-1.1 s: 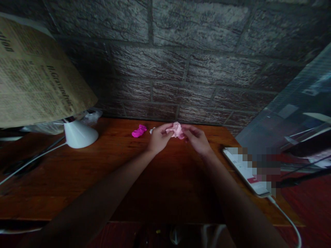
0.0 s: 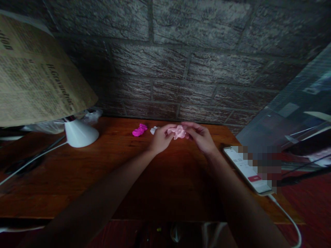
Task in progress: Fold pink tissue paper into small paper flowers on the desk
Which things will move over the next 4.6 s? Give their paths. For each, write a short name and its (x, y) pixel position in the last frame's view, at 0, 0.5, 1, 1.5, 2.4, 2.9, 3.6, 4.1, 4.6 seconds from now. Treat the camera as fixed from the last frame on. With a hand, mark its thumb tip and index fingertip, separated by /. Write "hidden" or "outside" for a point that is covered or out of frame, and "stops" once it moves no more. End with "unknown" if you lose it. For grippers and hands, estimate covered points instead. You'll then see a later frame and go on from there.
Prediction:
right hand: (183, 127)/(180, 125) (182, 128)/(180, 126) (179, 128)/(176, 128) (177, 130)/(179, 121) (179, 136)/(177, 124) (179, 136)/(180, 129) (181, 136)/(176, 126) (180, 133)/(177, 126) (180, 132)/(177, 127)

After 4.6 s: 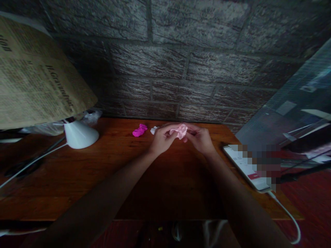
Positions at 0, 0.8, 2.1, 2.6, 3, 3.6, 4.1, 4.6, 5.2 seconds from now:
left hand: (177, 132)/(182, 126) (184, 137)/(183, 125) (181, 135)/(186, 129) (179, 129)/(182, 124) (181, 129)/(181, 124) (179, 128)/(180, 125) (179, 128)/(179, 126) (181, 130)/(182, 123) (175, 125)/(177, 121)

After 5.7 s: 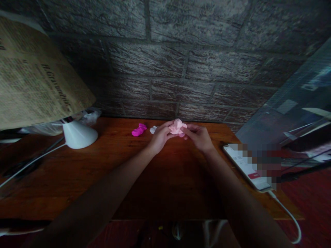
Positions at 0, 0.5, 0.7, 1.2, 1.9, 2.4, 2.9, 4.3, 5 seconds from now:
light pink tissue paper: (177, 127) (177, 128) (176, 128) (174, 128) (173, 128) (166, 124) (169, 126) (173, 129) (171, 127)
left hand: (173, 128)/(177, 122) (176, 131)/(177, 125) (175, 131)/(176, 124) (173, 132)/(176, 126) (172, 132)/(175, 127) (167, 127)/(169, 124) (170, 130)/(172, 118) (174, 133)/(176, 125) (170, 131)/(174, 119)
right hand: (180, 129)/(179, 130) (179, 129)/(178, 130) (179, 131)/(178, 132) (176, 131)/(176, 133) (176, 130)/(174, 134) (179, 126)/(177, 129) (181, 124)/(180, 123) (178, 126)/(180, 131) (179, 126)/(179, 132)

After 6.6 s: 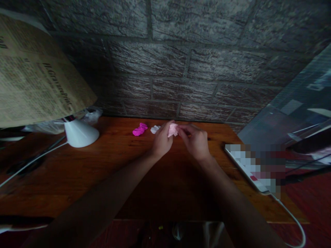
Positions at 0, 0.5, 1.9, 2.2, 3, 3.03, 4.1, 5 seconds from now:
light pink tissue paper: (173, 130) (174, 130) (166, 126) (168, 125) (181, 146) stops
left hand: (169, 133)/(176, 122) (170, 133)/(177, 125) (165, 130)/(170, 124) (169, 129)/(172, 122) (176, 131)/(181, 125) (177, 129)/(180, 124) (180, 129)/(181, 129) (178, 130)/(178, 128)
right hand: (178, 130)/(174, 130) (179, 129)/(175, 129) (174, 138)/(174, 139) (183, 127)/(184, 127) (182, 126)/(180, 125) (182, 127)/(179, 126) (182, 130)/(180, 129) (181, 137)/(181, 143)

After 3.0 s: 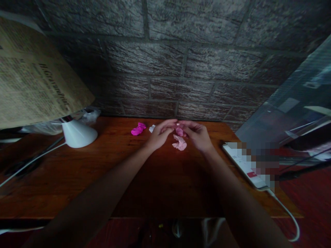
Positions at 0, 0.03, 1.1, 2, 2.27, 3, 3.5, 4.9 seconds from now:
light pink tissue paper: (180, 143) (180, 143) (180, 143) (180, 143) (180, 143) (180, 143) (180, 143) (171, 123)
left hand: (174, 130)/(179, 124) (174, 128)/(178, 123) (178, 128)/(179, 128) (176, 129)/(176, 127) (179, 133)/(179, 132) (178, 130)/(179, 131) (180, 133)/(182, 131) (171, 127)/(171, 122)
right hand: (180, 125)/(178, 124) (179, 126)/(177, 125) (179, 129)/(177, 128) (179, 136)/(179, 141) (176, 139)/(175, 140) (178, 134)/(175, 130) (180, 130)/(178, 130) (183, 123)/(183, 126)

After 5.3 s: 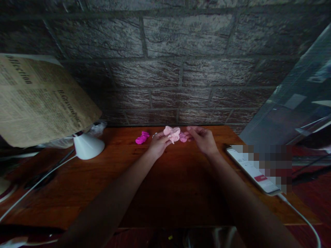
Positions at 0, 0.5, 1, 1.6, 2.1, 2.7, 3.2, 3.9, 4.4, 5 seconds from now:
left hand: (174, 135)/(173, 131) (175, 139)/(175, 130) (173, 141)/(178, 134) (171, 140)/(176, 134) (172, 140)/(177, 134) (172, 140)/(176, 133) (172, 140)/(177, 134) stops
right hand: (186, 127)/(185, 134) (184, 131)/(183, 130) (183, 130)/(185, 132) (180, 134)/(177, 133) (178, 135)/(176, 134) (178, 134)/(180, 128) (177, 134)/(179, 129) (179, 135)/(177, 133) stops

